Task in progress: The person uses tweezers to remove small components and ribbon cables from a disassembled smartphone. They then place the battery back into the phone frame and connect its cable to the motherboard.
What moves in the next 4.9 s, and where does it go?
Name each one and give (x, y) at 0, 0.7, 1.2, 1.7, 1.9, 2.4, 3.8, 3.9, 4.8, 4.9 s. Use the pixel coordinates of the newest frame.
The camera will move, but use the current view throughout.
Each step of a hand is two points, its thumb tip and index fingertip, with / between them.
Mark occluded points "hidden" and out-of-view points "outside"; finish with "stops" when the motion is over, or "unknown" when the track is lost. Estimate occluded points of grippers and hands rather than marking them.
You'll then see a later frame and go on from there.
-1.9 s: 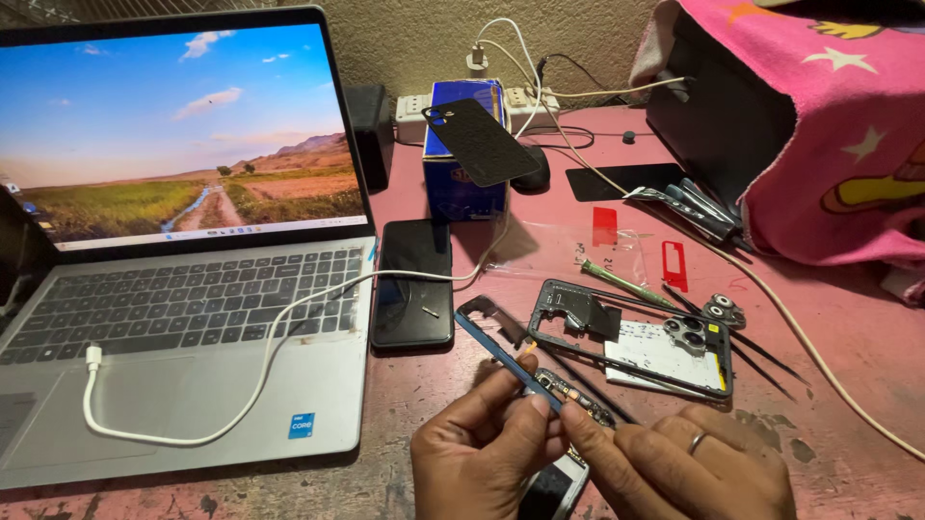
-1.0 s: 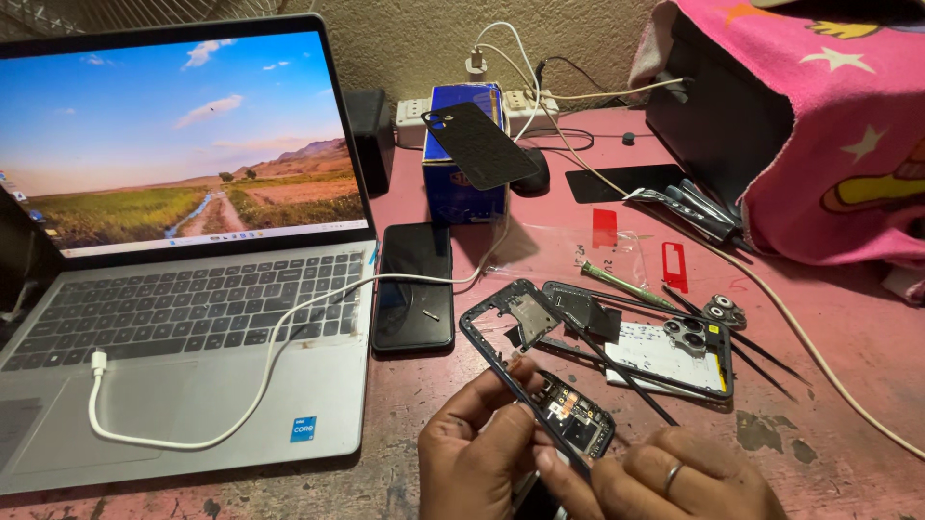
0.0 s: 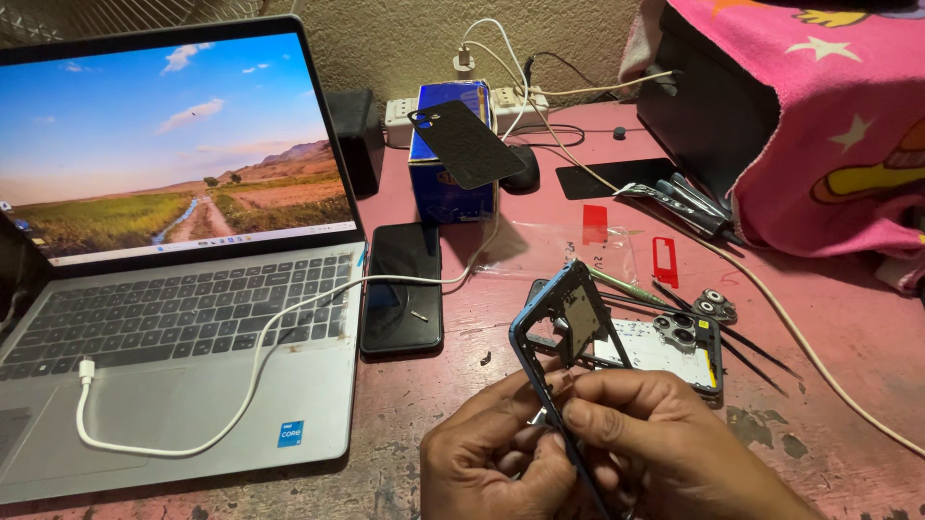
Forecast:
blue phone mid-frame: (585, 383) (586, 382) (588, 383) (565, 370) (549, 363) (590, 375) (515, 433) (506, 434) (491, 454) (489, 455)
black tweezers: (727, 335) (727, 335) (727, 335) (727, 335) (727, 335) (727, 335) (735, 304) (753, 321) (686, 367) (690, 376)
left hand: (553, 435)/(561, 367) (552, 438)/(560, 374) (555, 436)/(551, 366) (537, 429)/(525, 362) (528, 417)/(511, 362) (537, 429)/(508, 397) (489, 402)/(488, 359) (484, 392)/(487, 363) (525, 395)/(534, 385) (524, 396)/(528, 385)
right hand: (580, 403)/(558, 413) (576, 399)/(556, 407) (568, 393)/(538, 381) (563, 414)/(554, 403) (552, 455)/(549, 435) (581, 436)/(583, 418) (752, 328)/(763, 295) (777, 334)/(774, 310) (634, 382)/(680, 337) (639, 391)/(692, 348)

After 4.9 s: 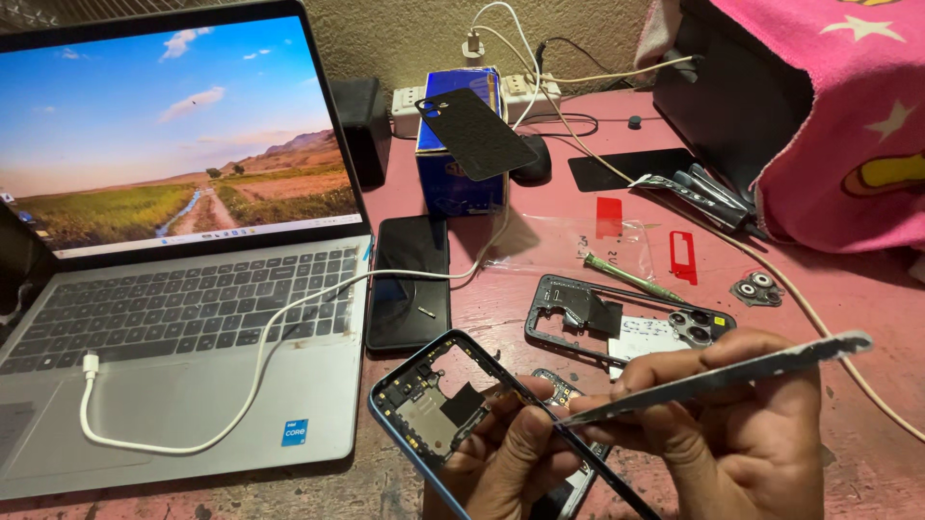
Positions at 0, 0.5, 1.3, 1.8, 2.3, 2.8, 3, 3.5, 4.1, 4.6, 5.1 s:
blue phone mid-frame: (499, 455) (516, 450) (512, 441) (514, 464) (519, 447) (463, 278) (530, 226) (597, 262) stops
black tweezers: (713, 378) (730, 429) (669, 362) (643, 356) (637, 378) (707, 364) (709, 367) (687, 375) (736, 362) (626, 390) (650, 385)
small blue button with ribbon cable: hidden hidden hidden hidden hidden hidden hidden (622, 387) (584, 405) (588, 424) (595, 418)
left hand: (535, 396)/(540, 383) (550, 420)/(534, 373) (550, 414)/(535, 386) (558, 402)/(549, 395) (583, 419)/(556, 388) (502, 265)/(493, 269) (513, 228)/(495, 242) (604, 412)/(597, 381) (573, 412)/(576, 408) (584, 413)/(581, 416) (588, 414)/(580, 419)
right hand: (658, 394)/(716, 350) (653, 426)/(695, 391) (643, 377)/(654, 342) (644, 362)/(629, 355) (609, 399)/(605, 395) (667, 344)/(661, 360) (674, 345)/(668, 358) (652, 369)/(644, 388) (692, 349)/(667, 358) (605, 424)/(603, 413) (620, 415)/(617, 421)

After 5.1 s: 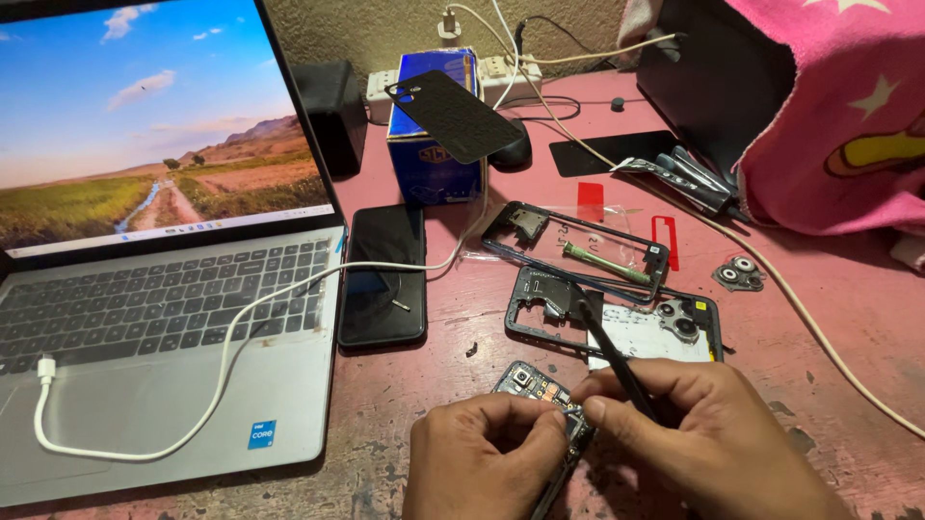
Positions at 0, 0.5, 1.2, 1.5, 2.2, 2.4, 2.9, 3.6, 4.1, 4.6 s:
black tweezers: (624, 376) (651, 331) (626, 349) (627, 352) (624, 351) (624, 356) (625, 353) (624, 351) (630, 351) (634, 347)
small blue button with ribbon cable: (569, 410) (568, 424) (577, 443) stops
left hand: (561, 408)/(554, 412) (551, 426)/(557, 414) (561, 442)/(565, 437) (554, 444)/(562, 434) (562, 448)/(567, 433) (565, 444)/(569, 430) (553, 447)/(563, 434) (559, 440)/(569, 427) (557, 448)/(567, 435) (559, 442)/(566, 435)
right hand: (595, 407)/(593, 412) (643, 359)/(622, 348) (615, 370)/(600, 362) (614, 367)/(599, 367) (610, 369)/(598, 381) (610, 369)/(596, 375) (614, 372)/(598, 369) (613, 371)/(598, 370) (619, 377)/(602, 371) (615, 384)/(601, 376)

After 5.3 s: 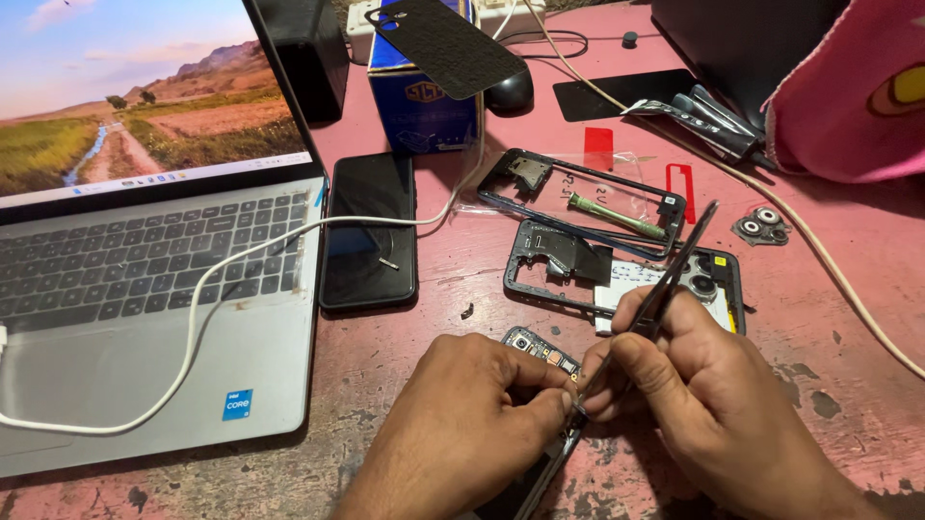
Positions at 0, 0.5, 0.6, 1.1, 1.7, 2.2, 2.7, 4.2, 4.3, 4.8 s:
black tweezers: (647, 306) (650, 310) (652, 307) (651, 306) (653, 305) (649, 309) (658, 303) (699, 328) (698, 331) (757, 324)
small blue button with ribbon cable: (577, 399) (577, 403) (577, 402) (578, 405) (577, 405) (575, 405) (573, 405) (596, 405) (600, 397) (607, 405)
left hand: (564, 402)/(564, 392) (564, 398)/(563, 397) (563, 401)/(563, 397) (566, 405)/(562, 403) (559, 406)/(559, 404) (554, 409)/(560, 405) (560, 405)/(560, 403) (556, 386)/(552, 329) (559, 395)/(532, 326) (587, 408)/(593, 401)
right hand: (624, 348)/(611, 342) (628, 352)/(618, 338) (630, 350)/(617, 338) (631, 345)/(611, 333) (633, 344)/(617, 336) (635, 344)/(617, 336) (636, 349)/(614, 335) (618, 406)/(672, 368) (624, 395)/(672, 364) (651, 385)/(708, 376)

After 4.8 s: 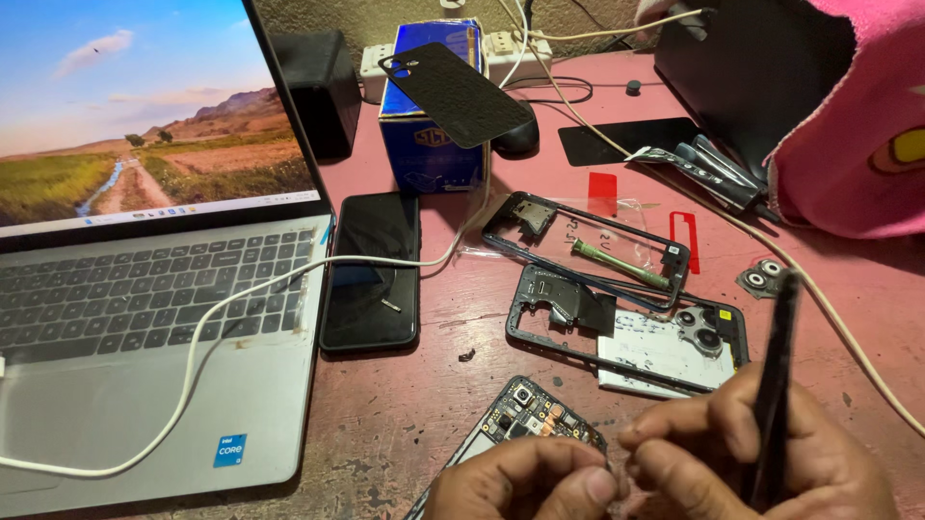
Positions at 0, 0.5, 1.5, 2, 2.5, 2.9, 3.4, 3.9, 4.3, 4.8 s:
black tweezers: (773, 390) (733, 379) (751, 441) (682, 505) (699, 508) (701, 511) (725, 510) (731, 507) (729, 503) (738, 502)
small blue button with ribbon cable: (617, 469) (620, 451) (569, 460) (568, 470) stops
left hand: (597, 474)/(603, 464) (611, 489)/(615, 477) (553, 512)/(543, 489) (582, 519)/(546, 511) outside/(552, 505) (577, 519)/(549, 504) (579, 516)/(550, 495) outside/(552, 496) (577, 517)/(552, 494) (572, 516)/(553, 491)
right hand: (663, 448)/(723, 442) (651, 440)/(703, 414) (679, 459)/(718, 426) (728, 498)/(722, 485) (663, 492)/(697, 472) (660, 497)/(697, 474) (667, 489)/(696, 465) (661, 475)/(698, 457) (660, 463)/(691, 446) (670, 482)/(697, 462)

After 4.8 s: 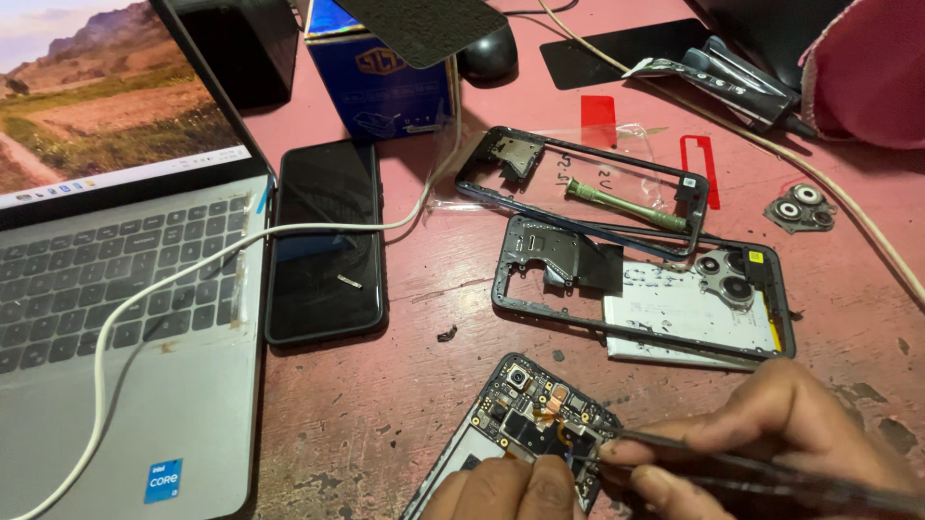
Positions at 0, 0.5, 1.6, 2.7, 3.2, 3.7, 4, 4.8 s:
left hand: (571, 494)/(548, 469) (574, 503)/(551, 468) (575, 497)/(553, 462) (571, 499)/(552, 467) (577, 501)/(554, 469) (574, 498)/(551, 469) (571, 494)/(552, 466) (577, 485)/(560, 450)

